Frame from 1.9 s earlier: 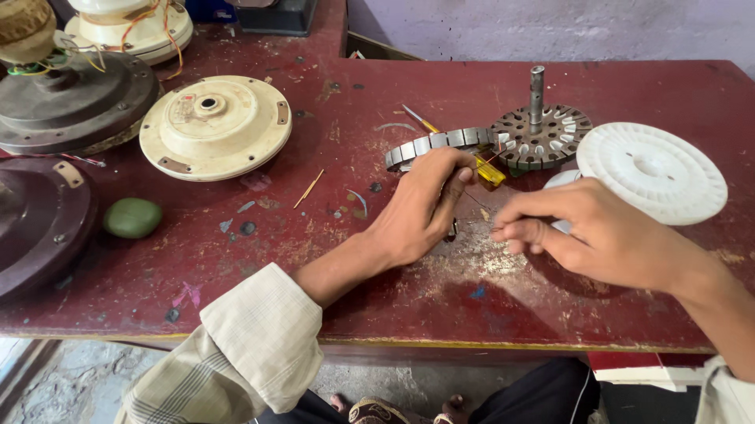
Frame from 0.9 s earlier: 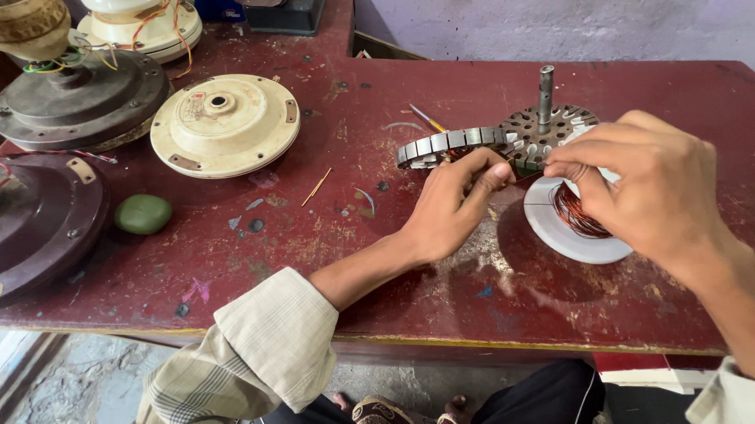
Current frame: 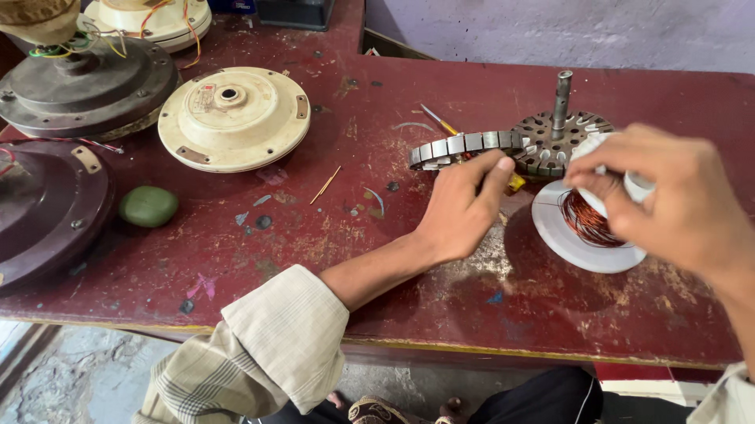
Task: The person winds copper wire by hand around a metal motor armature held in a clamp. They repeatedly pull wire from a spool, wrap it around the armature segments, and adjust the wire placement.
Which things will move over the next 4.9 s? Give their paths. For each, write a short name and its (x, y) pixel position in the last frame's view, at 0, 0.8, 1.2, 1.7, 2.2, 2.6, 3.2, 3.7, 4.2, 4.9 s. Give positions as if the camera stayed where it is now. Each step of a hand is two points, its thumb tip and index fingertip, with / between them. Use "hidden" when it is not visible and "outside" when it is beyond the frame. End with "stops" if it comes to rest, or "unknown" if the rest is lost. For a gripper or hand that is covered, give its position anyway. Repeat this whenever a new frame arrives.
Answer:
thin strand of copper wire: (540, 173) (512, 250) (547, 185) (503, 161) (501, 154) (485, 160) (498, 154) (490, 149) (493, 149) (496, 155)
left hand: (510, 159)/(505, 185) (507, 221)/(500, 221) (505, 172)/(501, 183) (500, 157)/(506, 181) (491, 174)/(495, 189) (474, 151)/(477, 175) (486, 158)/(489, 160) (474, 162)/(479, 159) (481, 156)/(480, 147) (491, 166)/(496, 156)
right hand: (586, 182)/(570, 173) (516, 266)/(510, 266) (600, 202)/(587, 192) (529, 165)/(519, 149) (518, 153)/(508, 129) (498, 155)/(485, 141) (546, 134)/(518, 139) (527, 141)/(508, 137) (518, 151)/(503, 122) (491, 144)/(488, 157)

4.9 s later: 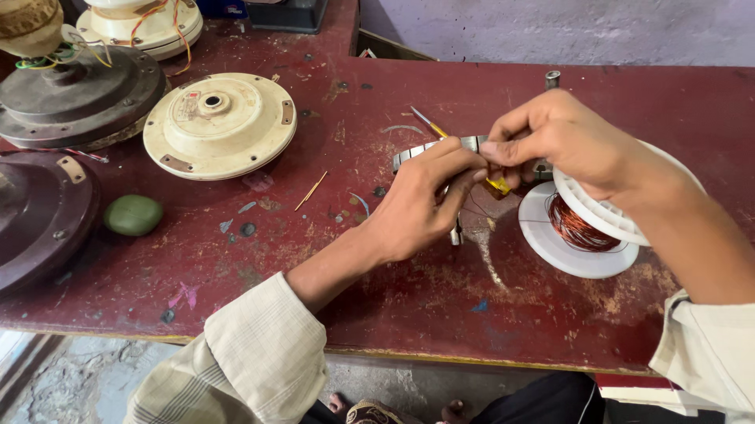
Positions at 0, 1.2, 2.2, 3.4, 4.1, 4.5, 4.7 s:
thin strand of copper wire: (485, 165) (477, 164) (481, 161) (486, 167) (481, 163) (484, 179) (505, 174)
left hand: (479, 177)/(484, 167) (472, 166)/(476, 159) (475, 169)/(476, 168) (480, 181)/(487, 172) (466, 164)/(470, 162) (454, 149)/(463, 144) (468, 161)/(479, 150)
right hand: (481, 153)/(479, 166) (502, 165)/(504, 147) (503, 190)/(491, 147) (485, 148)/(490, 188) (494, 147)/(504, 179) (502, 219)/(510, 185) (525, 183)/(522, 185)

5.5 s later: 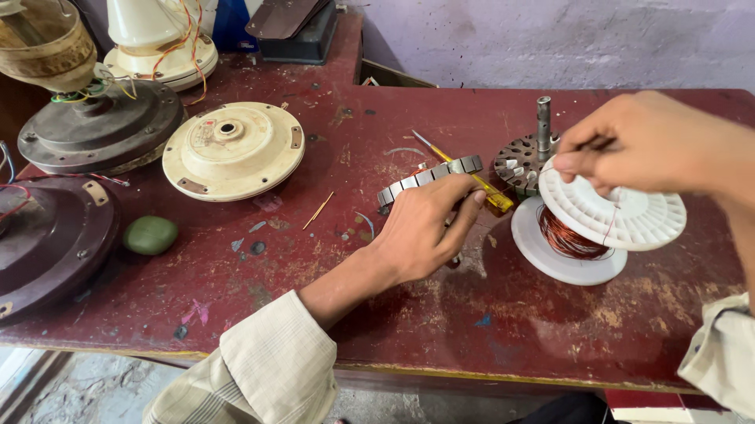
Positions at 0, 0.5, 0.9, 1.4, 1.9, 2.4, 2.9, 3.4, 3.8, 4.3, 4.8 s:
slotted metal armature with copper windings: (431, 183) (432, 186) (427, 183) (425, 181) (422, 179) (420, 185) (428, 179) (428, 179) (434, 175) (444, 173) (443, 168)
white spool of copper wire: (593, 221) (593, 221) (593, 221) (593, 221) (593, 221) (593, 221) (587, 217) (631, 199) (625, 198) stops
thin strand of copper wire: (519, 178) (471, 179) (465, 181) (471, 179) (472, 180) (466, 185) (497, 216) (479, 202) (466, 192) (450, 180) (462, 172)
left hand: (478, 199)/(476, 195) (465, 180)/(466, 183) (459, 183)/(460, 177) (462, 197)/(462, 188) (461, 198)/(462, 187) (461, 189)/(460, 181) (467, 234)/(473, 216) (471, 242)/(477, 196) (411, 175)/(421, 155) (410, 178)/(438, 151) (413, 181)/(444, 148)
right hand: (561, 164)/(568, 160) (487, 182)/(485, 173) (477, 193)/(472, 164) (469, 184)/(471, 199) (479, 175)/(474, 195) (485, 173)/(484, 170) (539, 201)/(544, 133) (612, 220)/(579, 128) (435, 230)/(463, 215) (456, 174)/(443, 183) (469, 168)/(464, 182)

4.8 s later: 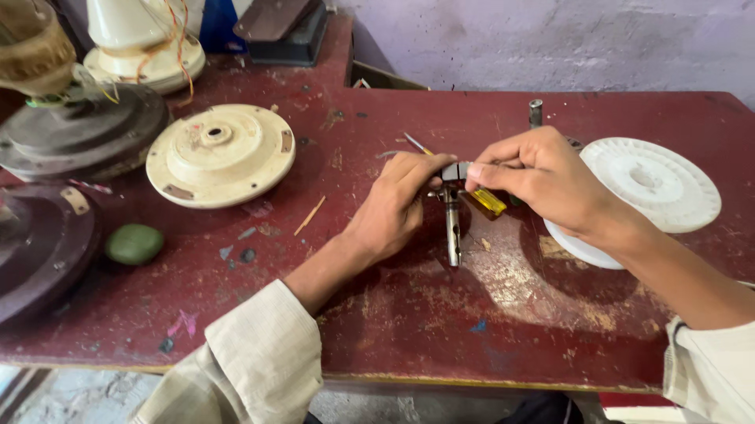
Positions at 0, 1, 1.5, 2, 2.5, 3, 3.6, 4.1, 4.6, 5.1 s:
thin strand of copper wire: (467, 180) (509, 239) (511, 136) (570, 267) (523, 299) (560, 296) (549, 294) (540, 289) (460, 206) (452, 202)
left hand: (417, 189)/(449, 157) (426, 195)/(449, 156) (450, 203)/(462, 154) (428, 197)/(449, 155) (486, 303)/(521, 266) (481, 266)/(506, 249) (472, 271)/(504, 254) (468, 268)/(498, 253) (445, 248)/(454, 220) (409, 199)/(433, 163)
right hand: (474, 176)/(468, 190) (558, 261)/(534, 263) (608, 58)/(569, 61) (701, 324)/(677, 318) (553, 371)/(539, 353) (626, 325)/(615, 317) (461, 218)/(505, 213) (455, 208)/(481, 210) (476, 197)/(467, 190) (455, 188)/(446, 183)

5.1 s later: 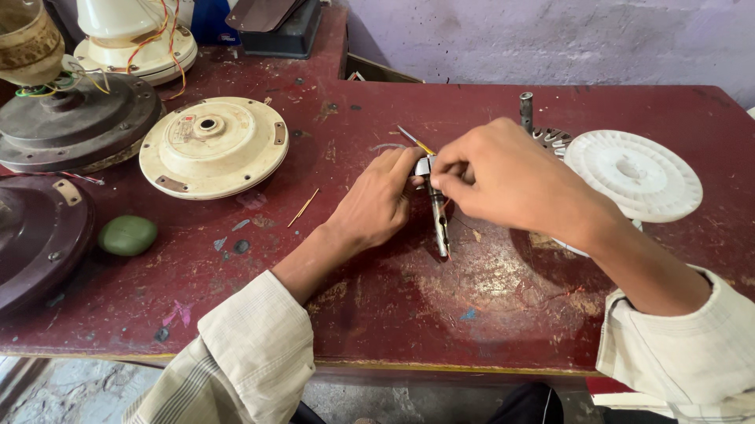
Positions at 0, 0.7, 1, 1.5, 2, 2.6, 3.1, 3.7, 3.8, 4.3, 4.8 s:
thin strand of copper wire: (441, 194) (486, 176) (457, 222) (449, 112) (516, 198) (456, 201) (442, 175) (560, 258) (556, 291) (438, 116) (417, 117)
left hand: (400, 192)/(423, 156) (429, 184)/(433, 147) (429, 193)/(435, 148) (432, 183)/(427, 151) (433, 185)/(429, 154) (428, 188)/(424, 156) (424, 191)/(425, 156) (427, 185)/(424, 155) (426, 186)/(424, 154) (432, 184)/(425, 152) (427, 177)/(426, 155)
right hand: (444, 180)/(435, 175) (513, 172)/(495, 178) (473, 227)/(453, 233) (484, 65)/(468, 68) (474, 146)/(490, 112) (480, 201)/(468, 203) (443, 163)/(434, 171) (530, 232)/(528, 230) (525, 266)/(527, 267) (474, 84)/(448, 83) (437, 131)/(412, 68)

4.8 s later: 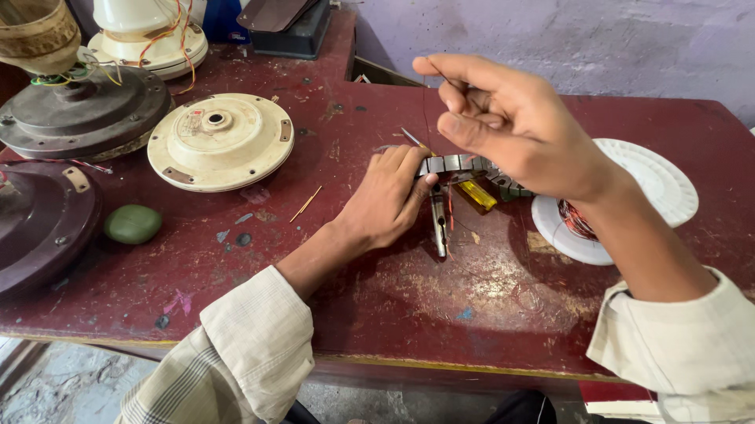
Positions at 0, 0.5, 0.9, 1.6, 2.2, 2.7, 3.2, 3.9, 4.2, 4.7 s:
thin strand of copper wire: (426, 115) (465, 121) (675, 229) (491, 164) (499, 114) (565, 76) (537, 94) (454, 151) (488, 147) (426, 195)
right hand: (445, 129)/(423, 68) (479, 34)/(473, 30) (617, 143)/(609, 142) (552, 180)/(523, 163) (584, 85)/(572, 84) (664, 76)/(685, 50) (601, 90)/(604, 24) (436, 135)/(436, 140) (517, 134)/(526, 129) (448, 207)/(434, 204)

